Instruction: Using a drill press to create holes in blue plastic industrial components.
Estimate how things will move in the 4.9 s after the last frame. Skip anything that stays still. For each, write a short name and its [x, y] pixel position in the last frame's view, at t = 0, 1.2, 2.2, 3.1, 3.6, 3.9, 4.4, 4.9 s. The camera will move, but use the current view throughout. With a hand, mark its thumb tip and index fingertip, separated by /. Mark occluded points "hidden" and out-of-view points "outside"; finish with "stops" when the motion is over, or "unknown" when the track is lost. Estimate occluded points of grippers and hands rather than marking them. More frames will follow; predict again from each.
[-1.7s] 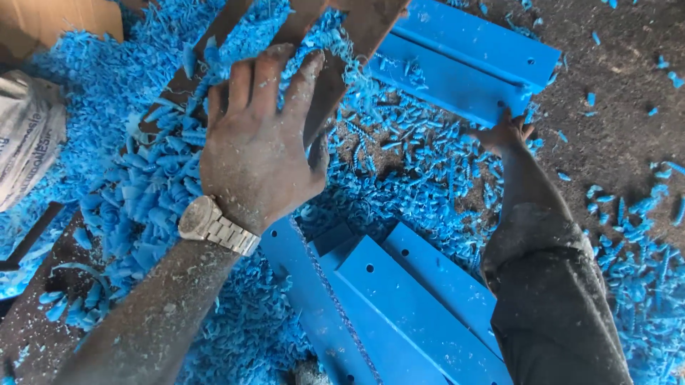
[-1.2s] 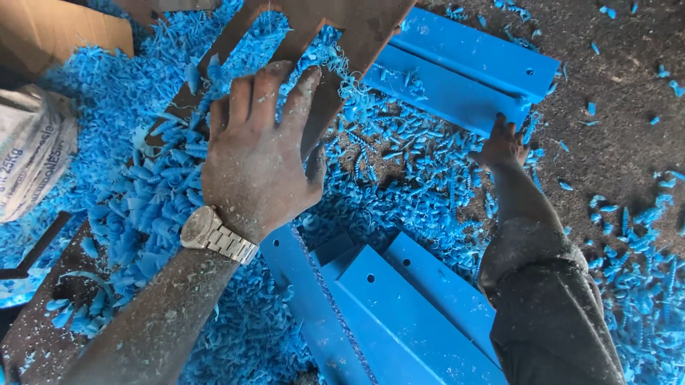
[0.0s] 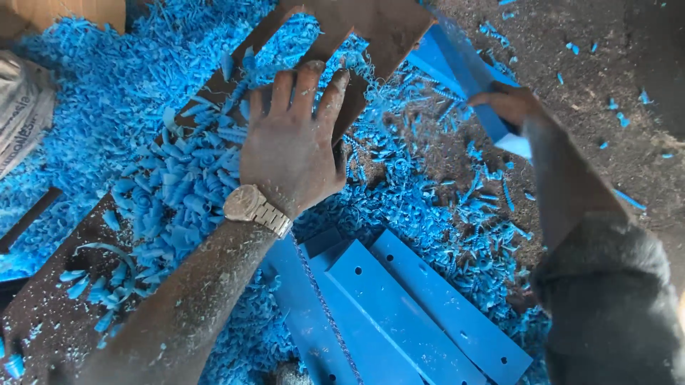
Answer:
blue plastic plate with two holes: [460, 80] [364, 226] [385, 214] outside outside hidden hidden hidden
blue plastic plate with two holes: [479, 77] outside [330, 346] stops
left hand: [338, 146]/[340, 67] [332, 150]/[327, 133] [332, 151]/[340, 102] [477, 344]/[476, 316] outside outside outside outside
right hand: [472, 101]/[479, 94] outside [394, 243]/[415, 194] outside outside outside outside [14, 332]/outside

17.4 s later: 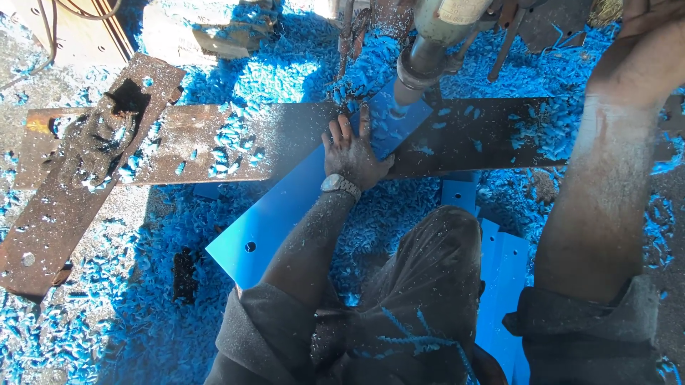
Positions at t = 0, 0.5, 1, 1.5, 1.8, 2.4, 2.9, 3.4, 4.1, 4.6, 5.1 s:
drill press feed handle with metal spokes: hidden [508, 41] [507, 41] [506, 41] [506, 39] outside outside outside outside outside outside

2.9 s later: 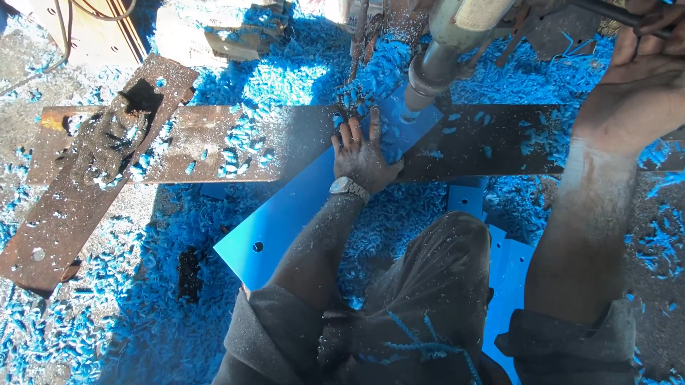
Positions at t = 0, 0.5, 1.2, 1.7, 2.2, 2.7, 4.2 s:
blue plastic plate with two holes: [323, 189] [324, 184] [319, 189] [320, 188] [321, 187] [322, 188] [317, 224]
drill press feed handle with metal spokes: [608, 11] [608, 6] [595, 13] [600, 11] [603, 5] [531, 79] [531, 79]
left hand: [401, 167]/[371, 108] [401, 164]/[371, 104] [396, 162]/[364, 104] [398, 161]/[367, 101] [397, 161]/[366, 102] [399, 163]/[367, 106] [395, 213]/[369, 151]
right hand: outside/[664, 36] outside/[654, 30] outside/[642, 43] [669, 59]/[659, 32] [672, 55]/[649, 29] [660, 135]/[642, 137] [420, 155]/[429, 146]

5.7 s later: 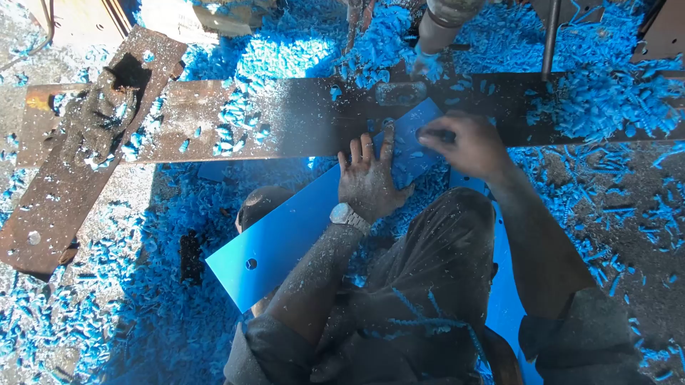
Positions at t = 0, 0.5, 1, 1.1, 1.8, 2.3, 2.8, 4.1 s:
blue plastic plate with two holes: [327, 201] [331, 206] [353, 208] [369, 187] [234, 229] [276, 233] [259, 210] [305, 179]
drill press feed handle with metal spokes: [551, 41] [551, 41] [551, 41] [551, 41] [551, 41] [551, 41] [551, 41] [501, 35]
left hand: [409, 192]/[386, 125] [411, 194]/[386, 127] [416, 209]/[395, 122] [420, 201]/[378, 96] [126, 240]/[156, 222] [293, 326]/[279, 285] [305, 214]/[259, 154] [375, 159]/[345, 100]
right hand: [423, 135]/[427, 134] [492, 127]/[491, 128] [488, 176]/[475, 187] [465, 195]/[456, 204] [341, 240]/[330, 218] [347, 198]/[345, 185] [337, 175]/[331, 158] [656, 28]/[657, 25]

